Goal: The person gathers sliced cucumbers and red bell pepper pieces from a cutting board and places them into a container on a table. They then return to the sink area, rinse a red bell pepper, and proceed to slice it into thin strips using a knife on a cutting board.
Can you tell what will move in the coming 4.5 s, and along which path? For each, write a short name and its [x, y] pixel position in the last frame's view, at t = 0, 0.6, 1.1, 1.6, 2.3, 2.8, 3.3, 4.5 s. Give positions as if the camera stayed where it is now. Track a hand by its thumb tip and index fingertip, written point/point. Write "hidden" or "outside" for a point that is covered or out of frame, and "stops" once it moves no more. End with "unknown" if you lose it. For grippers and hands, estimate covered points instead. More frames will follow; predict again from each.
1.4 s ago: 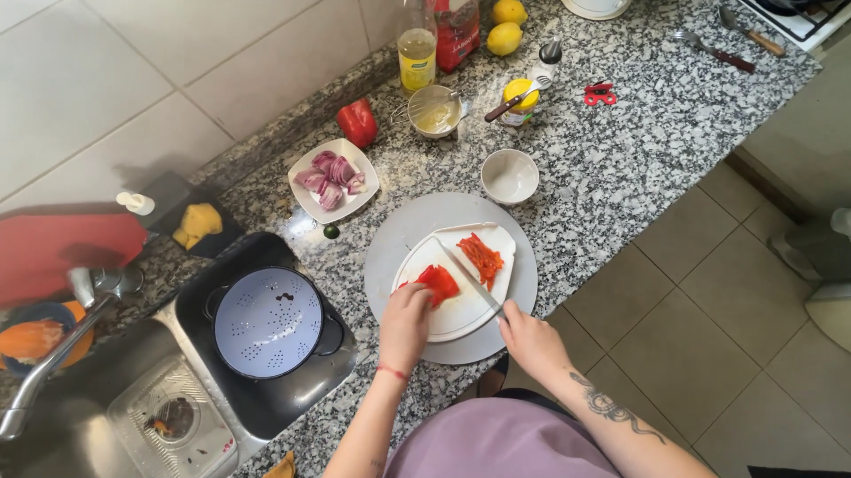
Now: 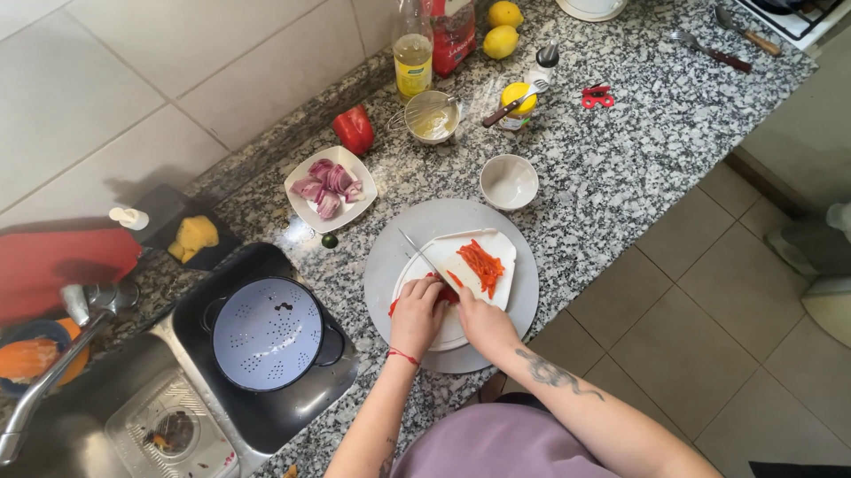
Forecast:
kitchen knife: [433, 268] [426, 265] [465, 291] [436, 281] [424, 269] [445, 294] [435, 286] [438, 294]
left hand: [445, 303]/[444, 286] [444, 304]/[438, 282] [445, 306]/[436, 286] [443, 305]/[433, 285] [439, 301]/[432, 285] [439, 302]/[429, 285] stops
right hand: [460, 309]/[466, 305] [453, 302]/[458, 297] [486, 328]/[492, 320] [466, 314]/[469, 311] [451, 307]/[453, 301] [472, 331]/[479, 328] [465, 323]/[469, 318] [465, 332]/[472, 328]

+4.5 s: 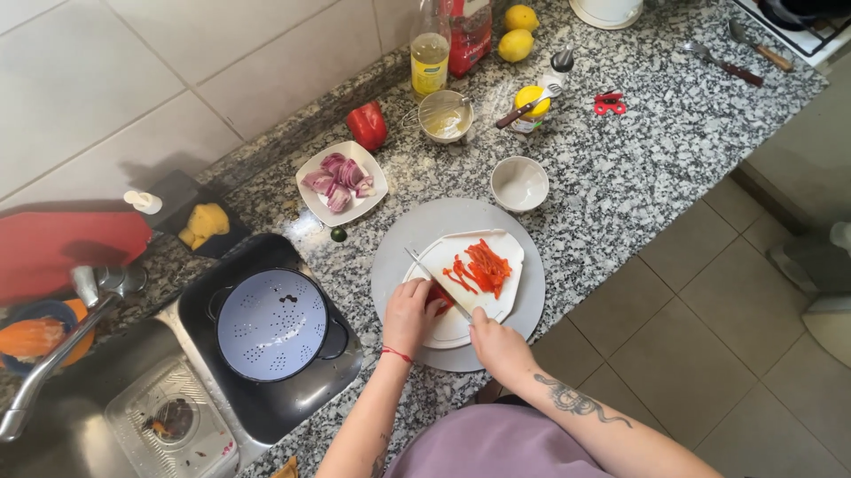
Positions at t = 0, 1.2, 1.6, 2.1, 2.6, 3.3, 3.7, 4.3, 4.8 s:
kitchen knife: [445, 291] [422, 271] [467, 287] [421, 272] [458, 293] [420, 277] [474, 286] [470, 290] [451, 289]
left hand: [442, 302]/[431, 286] [440, 304]/[431, 288] [440, 310]/[433, 297] [436, 306]/[431, 293] [446, 307]/[443, 297] [439, 310]/[434, 297] [444, 302]/[435, 276] [437, 292]/[435, 280] [447, 303]/[447, 293]
right hand: [470, 330]/[478, 327] [445, 311]/[453, 306] [486, 326]/[495, 319] [442, 310]/[450, 305] [482, 329]/[489, 323] [455, 313]/[459, 312] [496, 318]/[501, 314] [494, 327]/[502, 326] [475, 332]/[485, 330]

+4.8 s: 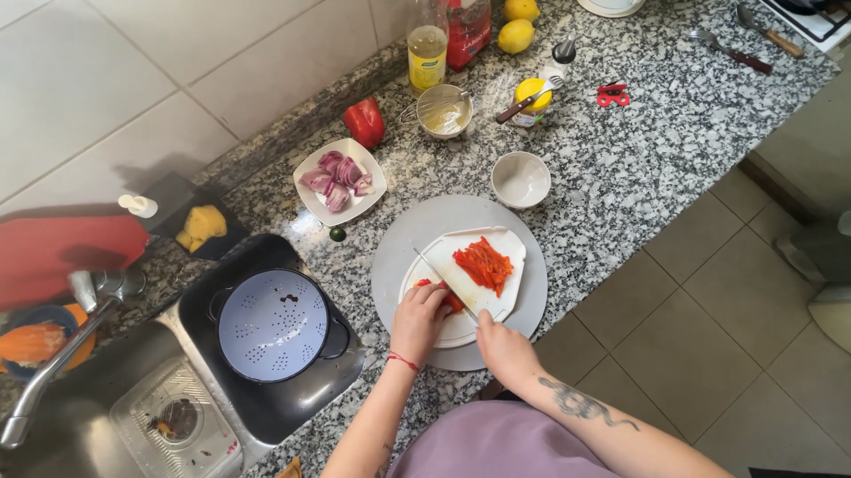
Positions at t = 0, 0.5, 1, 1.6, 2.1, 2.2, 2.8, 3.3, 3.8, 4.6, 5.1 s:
kitchen knife: [452, 289] [468, 293] [434, 273] [430, 275] [448, 299] [445, 298] [452, 302] [439, 291] [432, 286] [438, 303] [447, 309]
red bell pepper piece: [447, 300] [444, 298] [442, 299] [442, 301] [442, 307] [441, 308] [439, 311] [437, 311] [435, 308] stops
left hand: [448, 304]/[448, 294] [448, 308]/[446, 296] [447, 308]/[445, 294] [448, 310]/[443, 295] [446, 308]/[441, 297] [447, 308]/[442, 297] [444, 308]/[439, 298] [443, 308]/[437, 298] [441, 308]/[435, 298] [437, 312]/[426, 292] [437, 311]/[426, 291]
right hand: [476, 333]/[486, 330] [487, 333]/[496, 326] [457, 311]/[463, 307] [454, 316]/[462, 314] [470, 339]/[477, 340] [467, 338]/[473, 338] [473, 344]/[480, 341] [462, 336]/[467, 334] [453, 333]/[461, 329] [459, 343]/[467, 339] [470, 350]/[476, 341]

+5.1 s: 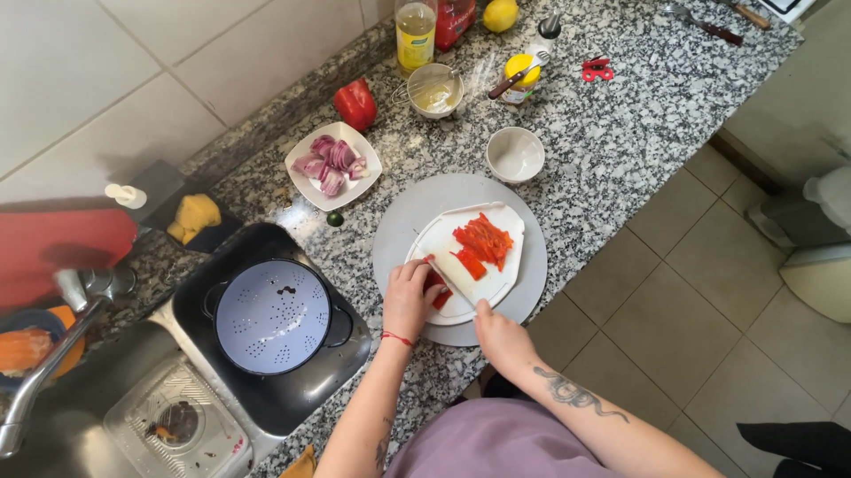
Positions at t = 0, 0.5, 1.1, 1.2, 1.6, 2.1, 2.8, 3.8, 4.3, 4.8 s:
kitchen knife: [453, 284] [444, 281] [469, 270] [469, 264] [440, 282] [468, 275] [422, 268] [434, 283] [433, 286] [472, 271]
left hand: [443, 288]/[431, 269] [438, 288]/[430, 272] [438, 290]/[428, 275] [437, 294]/[428, 277] [436, 293]/[426, 275] [435, 293]/[427, 278] [436, 296]/[425, 279] [435, 294]/[425, 281] stops
right hand: [479, 322]/[484, 314] [469, 319]/[475, 317] [486, 309]/[493, 302] [489, 306]/[496, 301] [465, 321]/[470, 315] [486, 312]/[491, 309] [451, 310]/[455, 305] [464, 322]/[469, 317] [463, 326]/[470, 323] [494, 309]/[500, 305]

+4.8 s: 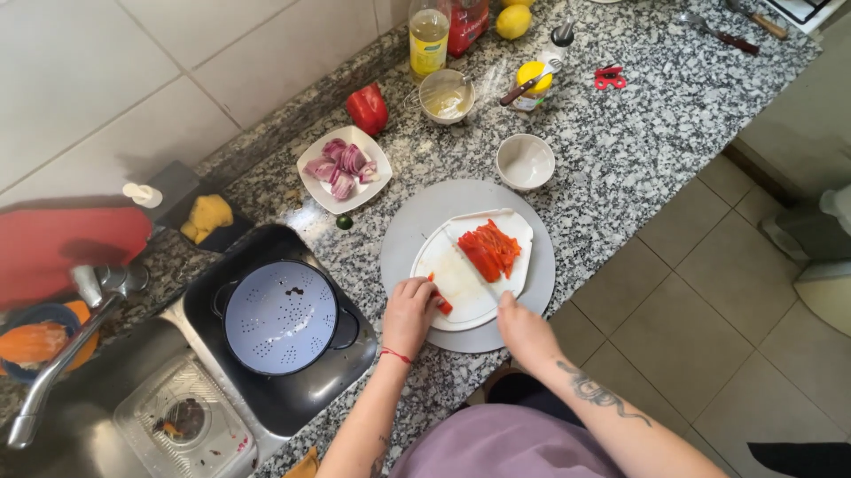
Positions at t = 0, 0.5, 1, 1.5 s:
kitchen knife: [477, 276] [485, 266] [496, 260] [476, 279]
red bell pepper piece: [440, 303] [444, 305] [448, 262] [466, 275]
left hand: [442, 299]/[435, 291] [445, 313]/[447, 304] [447, 262]/[451, 258] [460, 278]/[464, 272]
right hand: [499, 315]/[505, 311] [508, 309]/[518, 305] [521, 299]/[529, 296] [504, 316]/[513, 312]

